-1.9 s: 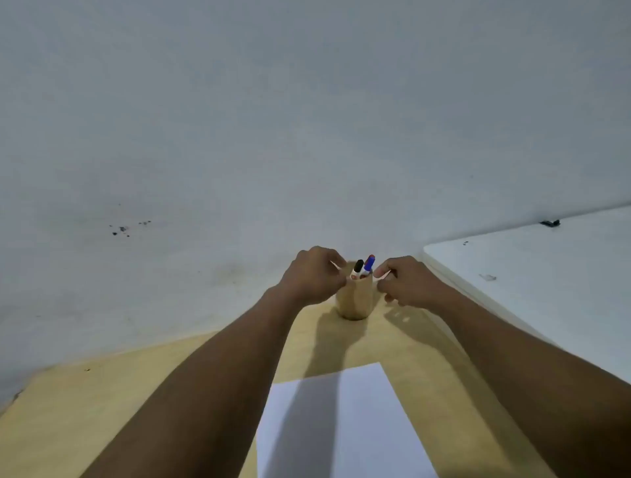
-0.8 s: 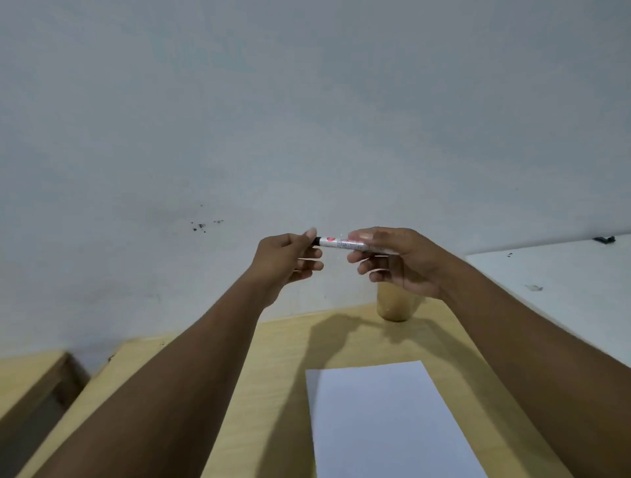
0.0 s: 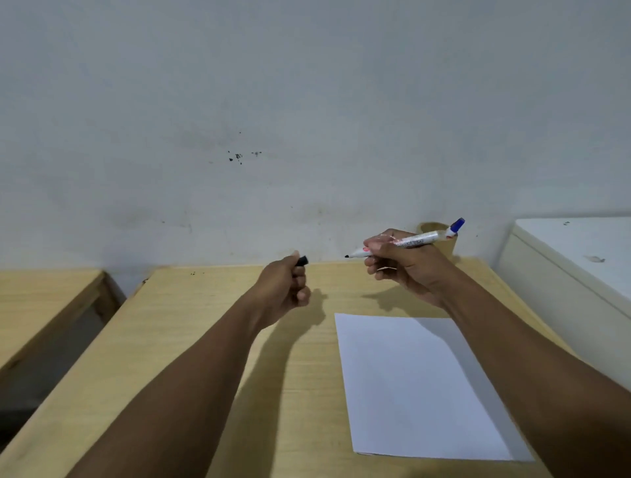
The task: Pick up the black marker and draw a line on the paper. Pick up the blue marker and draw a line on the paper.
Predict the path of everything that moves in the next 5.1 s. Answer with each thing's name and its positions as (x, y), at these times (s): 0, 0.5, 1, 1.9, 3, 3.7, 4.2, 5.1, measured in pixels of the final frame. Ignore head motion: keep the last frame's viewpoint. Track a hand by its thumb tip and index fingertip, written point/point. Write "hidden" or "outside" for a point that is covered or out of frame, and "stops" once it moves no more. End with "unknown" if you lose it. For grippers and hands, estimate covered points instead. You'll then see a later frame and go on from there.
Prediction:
black marker: (394, 245) (384, 291) (373, 292) (407, 276) (399, 250) (453, 202) hidden hidden
blue marker: (454, 230) (454, 230) (454, 230) (454, 230) (454, 230) (454, 230) (455, 223) (459, 212)
black marker cap: (302, 261) (306, 310) (315, 306) (317, 308) (365, 244) (470, 177) hidden hidden
blue marker cap: (457, 225) (457, 225) (457, 225) (457, 225) (457, 225) (457, 225) (459, 219) (462, 208)
left hand: (299, 253)/(299, 276) (313, 312)/(304, 314) (328, 328)/(304, 297) (322, 311)/(321, 310) (363, 242)/(366, 246) (396, 238)/(389, 234) (418, 243)/(419, 236) (463, 212)/(459, 208)
right hand: (370, 247)/(366, 247) (350, 302)/(356, 302) (343, 304)/(351, 306) (376, 270)/(377, 271) (426, 236)/(391, 253) (445, 208)/(449, 206) (434, 213)/(439, 219) (496, 190)/(471, 209)

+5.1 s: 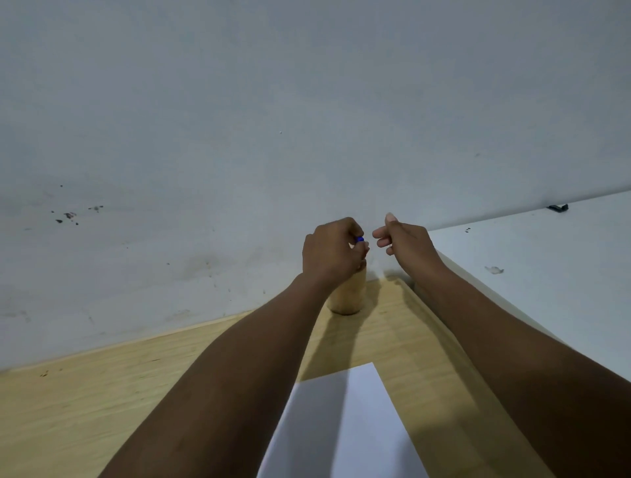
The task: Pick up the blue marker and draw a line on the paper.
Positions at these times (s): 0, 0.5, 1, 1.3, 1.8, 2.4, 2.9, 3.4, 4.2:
blue marker: (358, 242) (294, 233) (214, 329) (229, 338) (270, 376) (260, 389) (259, 391) (285, 357) (284, 340)
blue marker cap: (359, 239) (257, 202) (154, 349) (151, 369) (175, 434) (176, 439) (174, 442) (168, 422) (229, 345)
left hand: (363, 240)/(359, 236) (268, 183)/(260, 189) (185, 309)/(193, 331) (183, 326)/(183, 350) (217, 417)/(208, 414) (219, 431)/(207, 398) (220, 429)/(206, 398) (207, 401)/(205, 400) (262, 321)/(268, 316)
right hand: (391, 213)/(372, 235) (303, 229)/(305, 223) (204, 302)/(201, 319) (215, 328)/(210, 330) (252, 381)/(257, 377) (243, 395)/(249, 393) (247, 402)/(252, 399) (268, 340)/(269, 338) (293, 313)/(290, 322)

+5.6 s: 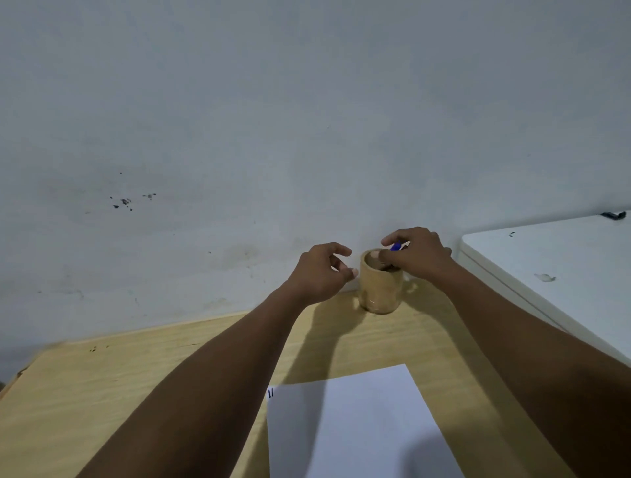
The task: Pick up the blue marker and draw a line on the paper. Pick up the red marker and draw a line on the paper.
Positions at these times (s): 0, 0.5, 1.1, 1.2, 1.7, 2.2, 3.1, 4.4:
blue marker: (393, 250) (389, 264) stops
red marker: hidden hidden (391, 251) (389, 251) (378, 242) (307, 259) (319, 323) (306, 373)
blue marker cap: (396, 246) (392, 260) stops
red marker cap: hidden hidden (393, 249) (391, 249) (377, 215) (272, 223) hidden (238, 416)
left hand: (356, 268)/(350, 252) (397, 239)/(406, 240) (379, 253)/(392, 256) (380, 255)/(389, 254) (374, 207)/(371, 213) (265, 209)/(275, 222) (209, 385)/(212, 388) (261, 431)/(249, 400)
right hand: (374, 254)/(381, 249) (405, 277)/(407, 265) (402, 275)/(405, 266) (400, 276)/(404, 266) (395, 266)/(403, 249) (306, 264)/(310, 257) (296, 317)/(296, 325) (283, 387)/(288, 389)

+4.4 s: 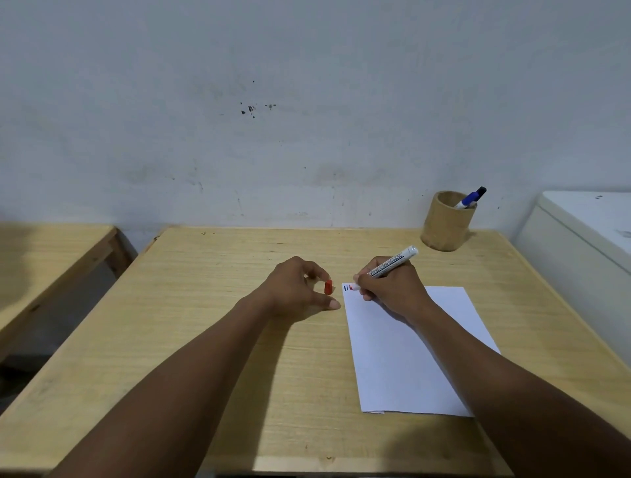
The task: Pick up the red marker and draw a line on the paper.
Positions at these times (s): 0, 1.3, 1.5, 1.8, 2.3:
red marker: (385, 267) (420, 236) (420, 233) (410, 223) (439, 220)
red marker cap: (328, 287) (375, 224) (378, 221) (377, 214) (429, 183)
left hand: (340, 305)/(330, 285) (378, 225)/(374, 227) (381, 224)/(379, 227) (380, 215)/(379, 219) (419, 196)/(409, 191)
right hand: (358, 281)/(363, 282) (413, 225)/(406, 231) (410, 223)/(404, 228) (433, 212)/(404, 222) (436, 227)/(440, 224)

